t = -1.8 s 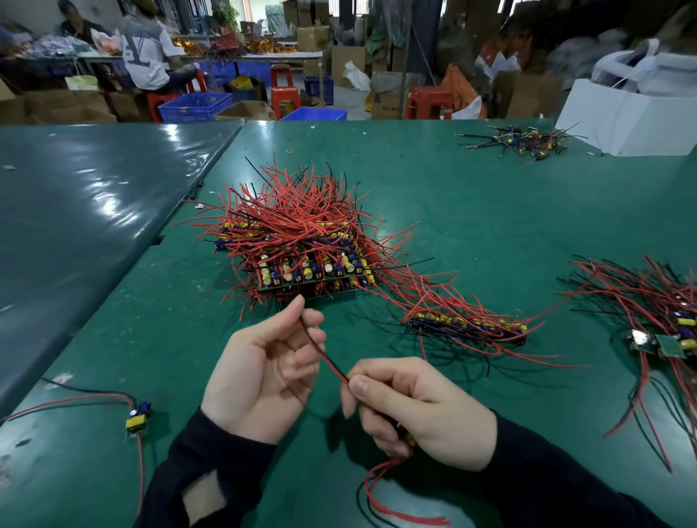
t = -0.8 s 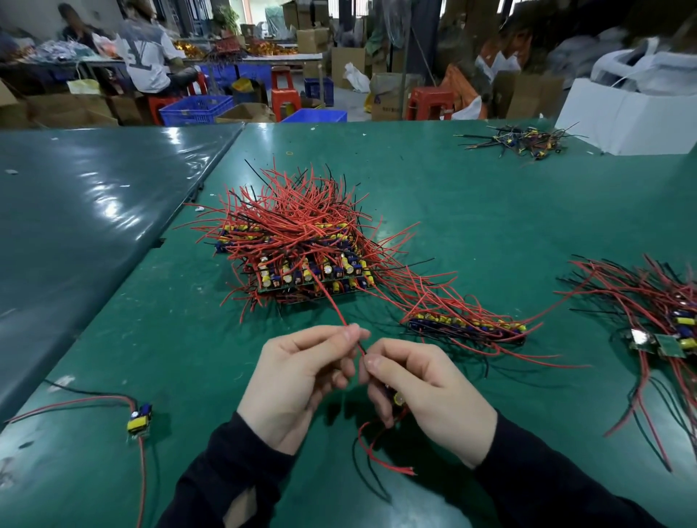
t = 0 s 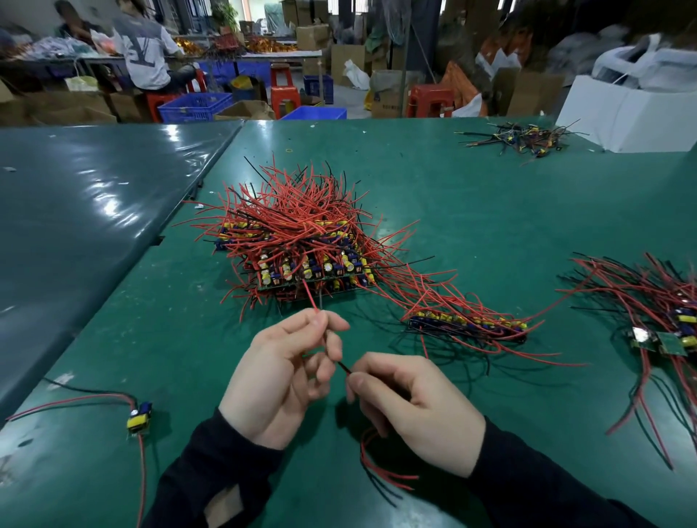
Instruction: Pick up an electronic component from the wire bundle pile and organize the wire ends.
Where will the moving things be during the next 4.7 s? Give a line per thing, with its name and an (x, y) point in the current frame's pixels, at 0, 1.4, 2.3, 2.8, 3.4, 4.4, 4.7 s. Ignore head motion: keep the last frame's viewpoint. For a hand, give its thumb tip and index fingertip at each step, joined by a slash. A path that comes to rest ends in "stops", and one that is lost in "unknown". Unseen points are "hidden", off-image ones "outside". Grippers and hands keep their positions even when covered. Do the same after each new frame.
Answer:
small circuit board with red and black wires: hidden (398, 410) (392, 425) (381, 430) (410, 359) (382, 344) (386, 333)
left hand: (331, 319)/(348, 328) (297, 295)/(306, 285) (309, 305)/(319, 308) (286, 288)/(295, 293) (407, 397)/(414, 399) (396, 387)/(406, 390) (400, 372)/(394, 376)
right hand: (351, 376)/(353, 406) (358, 365)/(364, 396) (351, 382)/(356, 414) (342, 396)/(338, 416) (401, 326)/(387, 330) (391, 342)/(372, 324) (390, 331)/(378, 315)

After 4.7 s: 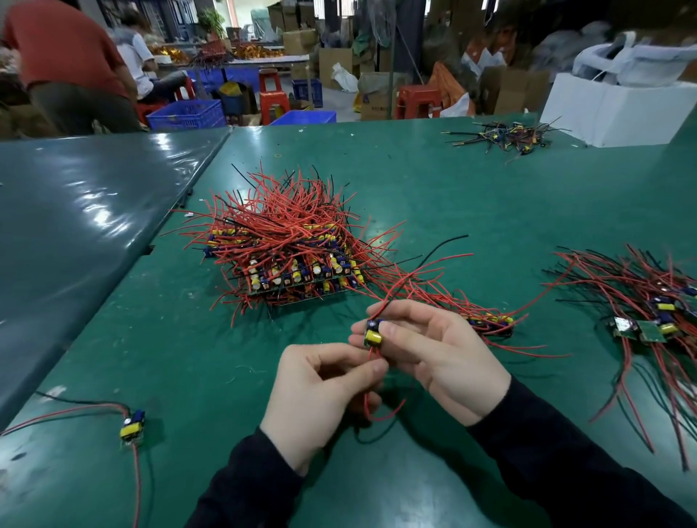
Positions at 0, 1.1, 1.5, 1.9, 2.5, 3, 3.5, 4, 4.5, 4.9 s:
small circuit board with red and black wires: (374, 333) (384, 311) (382, 312) (390, 308) (390, 307) (395, 302) (410, 286) (445, 266) (436, 271) (397, 302)
left hand: (389, 370)/(383, 375) (375, 357)/(390, 354) (378, 349)/(397, 373) (378, 345)/(391, 373) (384, 359)/(392, 384) (390, 388)/(401, 408) (396, 375)/(407, 403) (388, 362)/(399, 393) (375, 376)/(374, 402) (394, 375)/(408, 368)
right hand: (378, 330)/(366, 316) (395, 312)/(386, 297) (395, 313)/(383, 295) (371, 334)/(358, 333) (381, 336)/(365, 340) (385, 326)/(371, 331) (396, 303)/(389, 313) (424, 282)/(414, 288) (416, 285)/(409, 305) (384, 321)/(377, 331)

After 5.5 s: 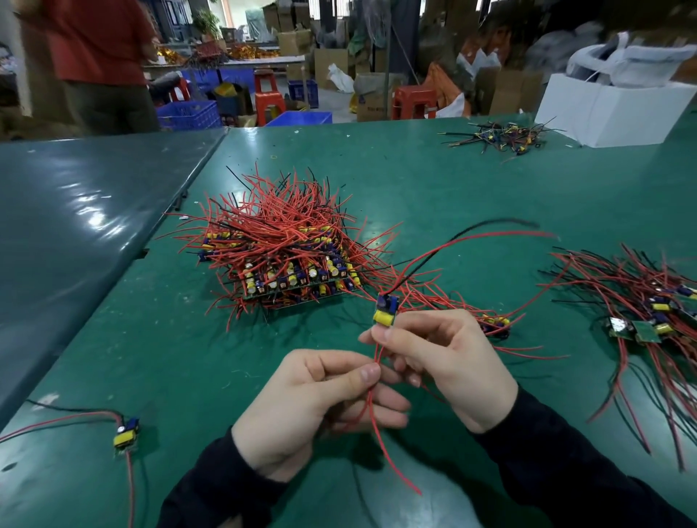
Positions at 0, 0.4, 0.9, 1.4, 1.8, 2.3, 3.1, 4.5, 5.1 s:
small circuit board with red and black wires: (386, 310) (388, 311) (384, 311) (423, 276) (386, 313) (412, 284) (432, 273) (432, 301) (418, 329)
left hand: (377, 378)/(402, 386) (376, 362)/(389, 378) (376, 359)/(391, 376) (408, 382)/(412, 399) (384, 384)/(389, 410) (392, 389)/(396, 411) (401, 389)/(389, 429) (377, 352)/(392, 382) (363, 358)/(372, 391)
right hand: (373, 336)/(367, 348) (373, 347)/(369, 343) (377, 337)/(378, 343) (411, 301)/(406, 304) (382, 341)/(377, 338) (395, 315)/(384, 313) (413, 288)/(412, 293) (378, 333)/(381, 337) (370, 340)/(374, 343)

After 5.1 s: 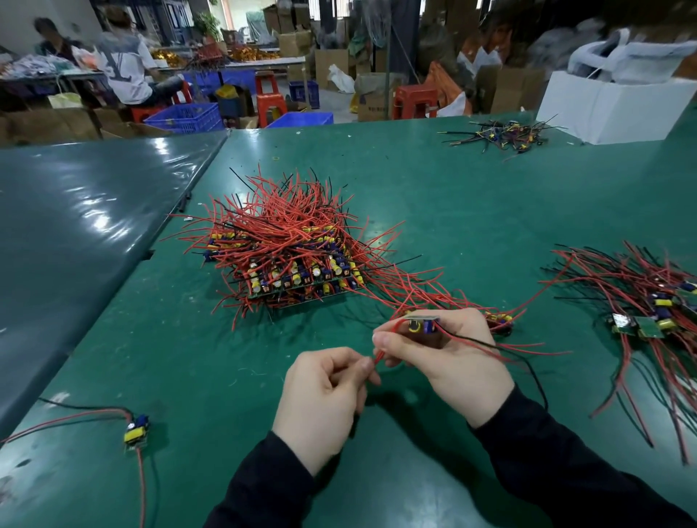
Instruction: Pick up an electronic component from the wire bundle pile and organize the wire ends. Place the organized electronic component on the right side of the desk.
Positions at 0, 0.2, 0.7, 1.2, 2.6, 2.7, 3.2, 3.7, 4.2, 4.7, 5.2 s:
small circuit board with red and black wires: (421, 326) (445, 301) (445, 304) (447, 287) (423, 284) (435, 276) (582, 221) hidden hidden hidden hidden
strip of circuit boards with red wires: (493, 319) (493, 319) (493, 319) (493, 319) (493, 319) (493, 319) (493, 319) (493, 319) (431, 317) (394, 336) (396, 346)
left hand: (368, 355)/(377, 387) (378, 357)/(386, 378) (367, 359)/(369, 390) (383, 373)/(356, 413) (386, 367)/(404, 383) (392, 378)/(409, 402) (389, 353)/(412, 375) (375, 342)/(396, 371) (332, 327)/(354, 347) (357, 332)/(367, 333) (367, 346)/(373, 340)
right hand: (375, 337)/(378, 339) (392, 314)/(395, 316) (390, 311)/(394, 314) (408, 290)/(401, 299) (415, 283)/(388, 295) (429, 275)/(401, 284) (577, 218)/(562, 251) (617, 226)/(608, 204) (416, 334)/(433, 307) (379, 362)/(392, 324) (363, 364)/(395, 345)

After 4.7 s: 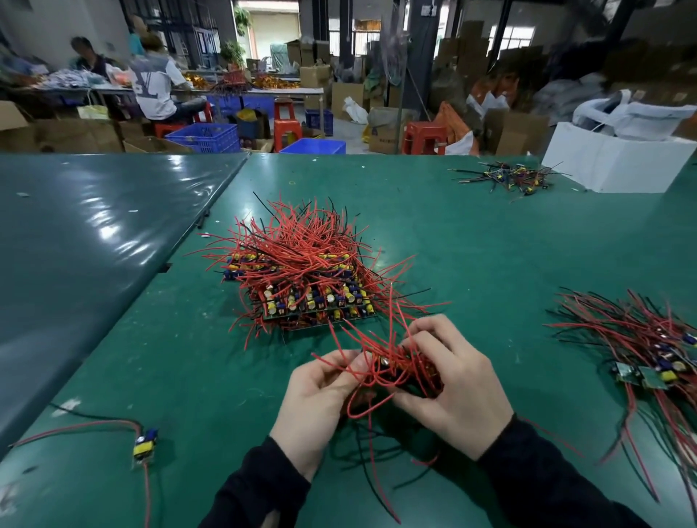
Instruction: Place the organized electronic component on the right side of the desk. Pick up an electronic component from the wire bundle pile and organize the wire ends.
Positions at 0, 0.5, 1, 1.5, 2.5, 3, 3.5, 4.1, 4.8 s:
strip of circuit boards with red wires: (408, 370) (408, 380) (412, 380) (406, 383) (417, 386) (420, 390) (456, 365) (494, 372) (494, 372)
small circuit board with red and black wires: hidden hidden hidden hidden (369, 366) (369, 368) (303, 343) (380, 369) (393, 371)
left hand: (370, 363)/(379, 364) (379, 377)/(385, 372) (371, 372)/(381, 367) (373, 370)/(387, 368) (376, 376)/(385, 371) (369, 368)/(390, 377) (296, 338)/(305, 341) (394, 384)/(389, 375) (365, 386)/(380, 364)
right hand: (389, 394)/(403, 356) (375, 395)/(404, 378) (384, 397)/(393, 392) (388, 369)/(397, 387) (392, 386)/(399, 395) (395, 389)/(393, 395) (434, 356)/(454, 360) (399, 366)/(385, 360) (397, 371)/(392, 388)

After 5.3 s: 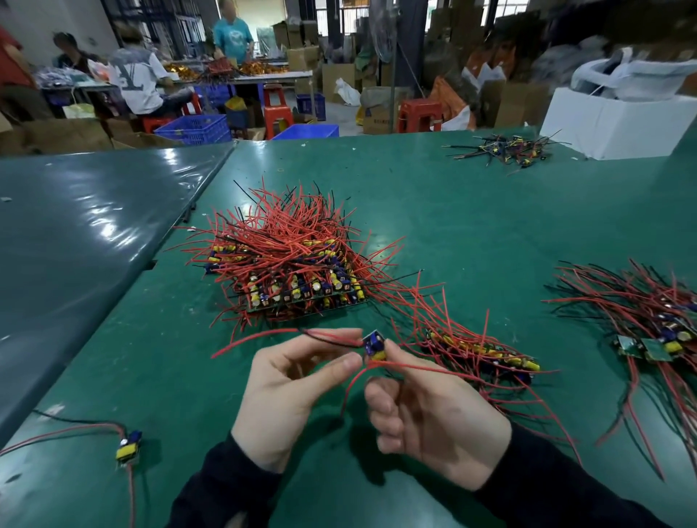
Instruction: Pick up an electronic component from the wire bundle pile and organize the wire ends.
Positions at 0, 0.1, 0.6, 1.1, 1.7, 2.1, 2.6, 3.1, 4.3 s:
small circuit board with red and black wires: (375, 346) (370, 353) (378, 369) (376, 373) (377, 377) (370, 387) (369, 391) (388, 431) hidden
left hand: (366, 372)/(363, 335) (361, 363)/(363, 337) (375, 362)/(377, 352) (372, 367)/(370, 371) (370, 367)/(377, 349) (358, 373)/(365, 360) (351, 366)/(354, 356) (369, 378)/(368, 374) (337, 347)/(346, 332)
right hand: (381, 344)/(369, 377) (375, 352)/(363, 381) (345, 386)/(348, 399) (357, 378)/(353, 404) (356, 380)/(367, 415) (353, 393)/(359, 424) (346, 397)/(370, 433) (340, 405)/(353, 429) (355, 401)/(360, 435)

